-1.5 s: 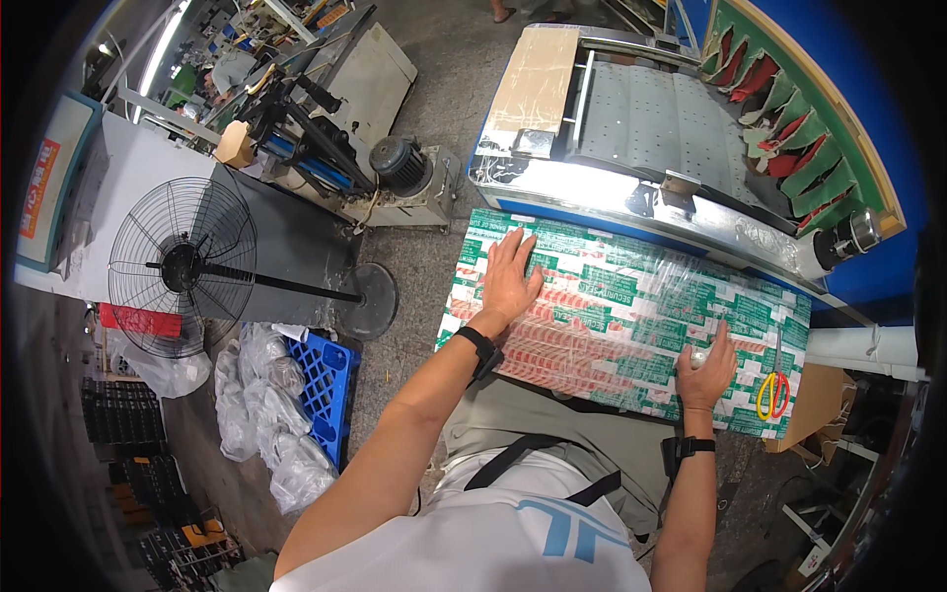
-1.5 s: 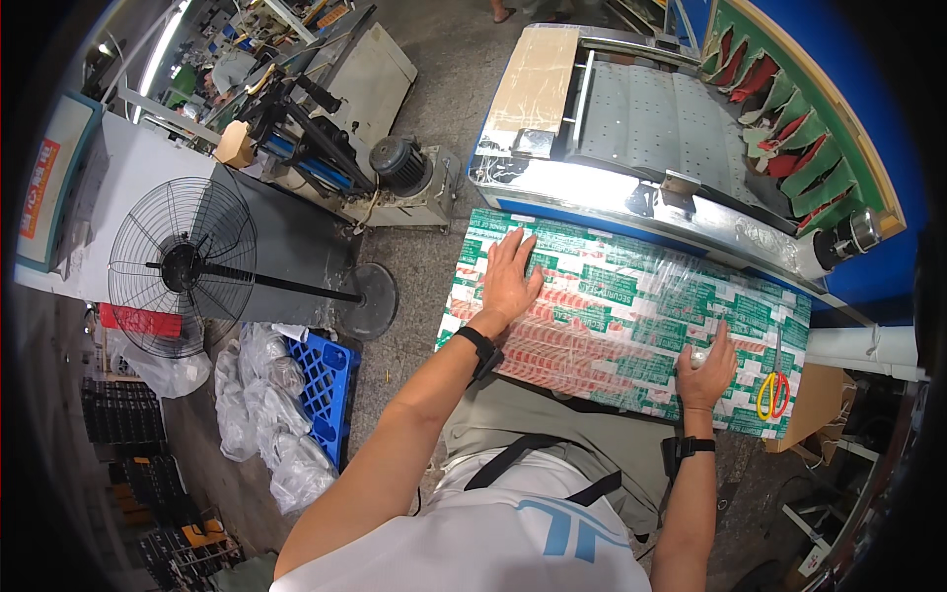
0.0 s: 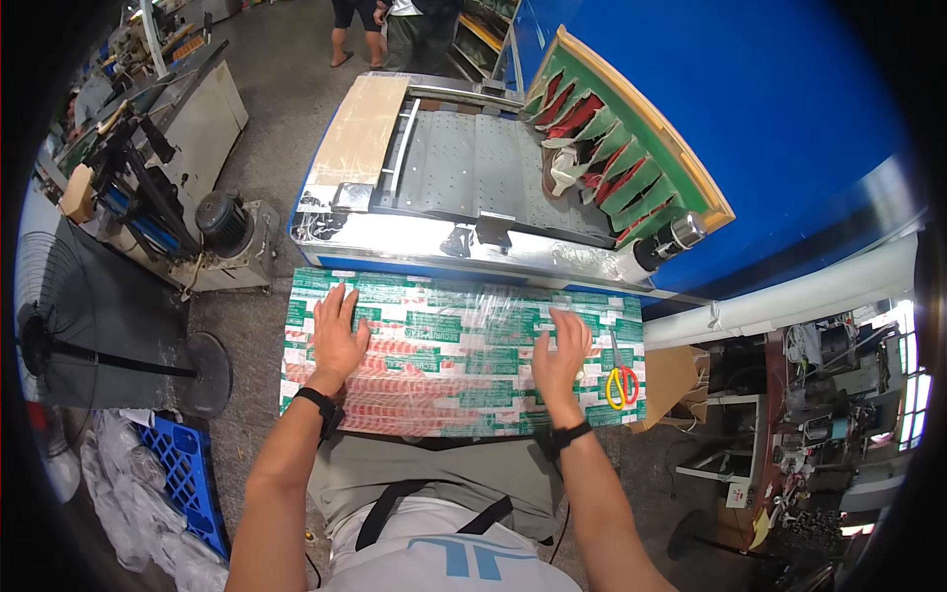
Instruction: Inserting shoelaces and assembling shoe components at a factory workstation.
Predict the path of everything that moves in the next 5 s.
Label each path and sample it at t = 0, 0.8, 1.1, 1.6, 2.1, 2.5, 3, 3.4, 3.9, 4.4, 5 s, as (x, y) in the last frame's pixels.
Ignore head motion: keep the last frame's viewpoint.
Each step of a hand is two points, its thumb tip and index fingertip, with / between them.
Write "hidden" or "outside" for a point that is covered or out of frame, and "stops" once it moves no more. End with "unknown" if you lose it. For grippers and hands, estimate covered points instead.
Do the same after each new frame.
brown sneaker with white bow: (559, 167) (559, 167) (559, 167) (559, 167) (542, 165) (532, 164) (381, 155) (336, 156) stops
brown sneaker with white bow: hidden (605, 196) (605, 196) (600, 196) (565, 196) (540, 197) (394, 131) (361, 117) (365, 127) stops
right hand: (543, 331)/(555, 307) (602, 196)/(624, 183) (616, 195)/(633, 181) (606, 198)/(607, 199) (564, 210)/(558, 170) (529, 188)/(530, 168) (375, 108)/(378, 109) (341, 100)/(363, 95) (500, 295)/(504, 268) (556, 342)/(566, 326) (551, 346)/(553, 338)

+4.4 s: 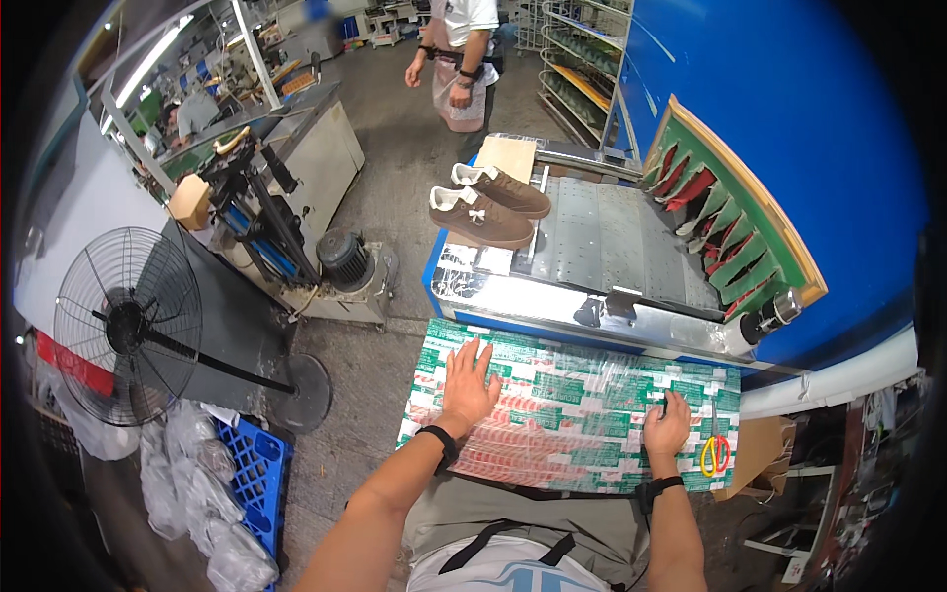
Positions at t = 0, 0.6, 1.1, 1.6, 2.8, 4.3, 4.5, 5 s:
right hand: (659, 409)/(670, 394) (655, 412)/(657, 405) (653, 414)/(654, 409) (652, 414)/(652, 411) (657, 413)/(656, 408) stops

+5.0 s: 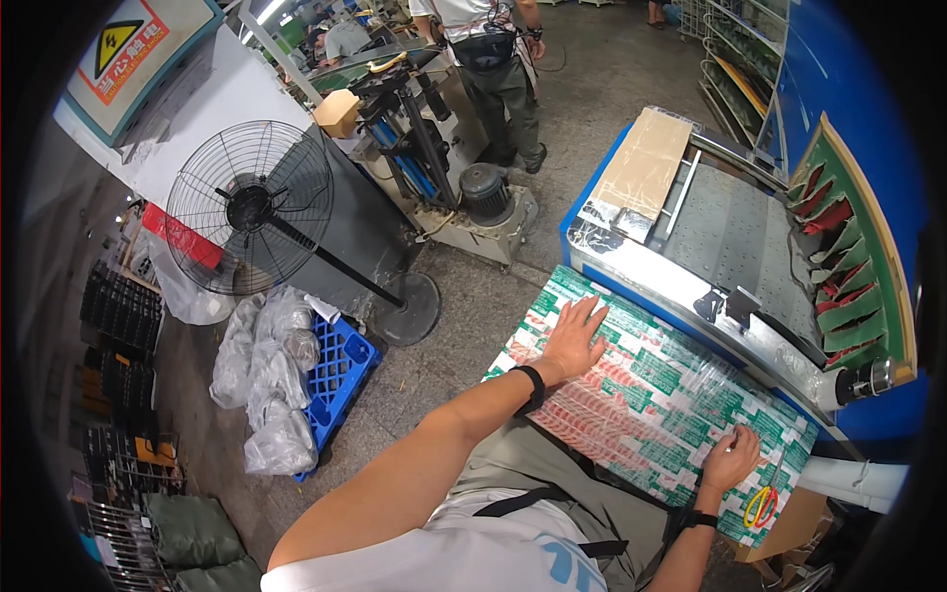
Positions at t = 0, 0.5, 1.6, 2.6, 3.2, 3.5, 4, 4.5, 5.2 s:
brown sneaker with brown laces: hidden (813, 292) (813, 292) (813, 292) (813, 292) (807, 288) (797, 282) (688, 186) (652, 198)
left hand: (602, 339)/(603, 309) (591, 337)/(598, 307) (592, 308)/(587, 280) (587, 318)/(585, 287) stops
right hand: (735, 438)/(740, 430) (726, 434)/(744, 423) (764, 400)/(778, 387) (827, 329)/(851, 326) (828, 321)/(851, 323) (794, 288)/(819, 282) (785, 286)/(804, 305) (687, 207)/(698, 201) (830, 306)/(852, 316)

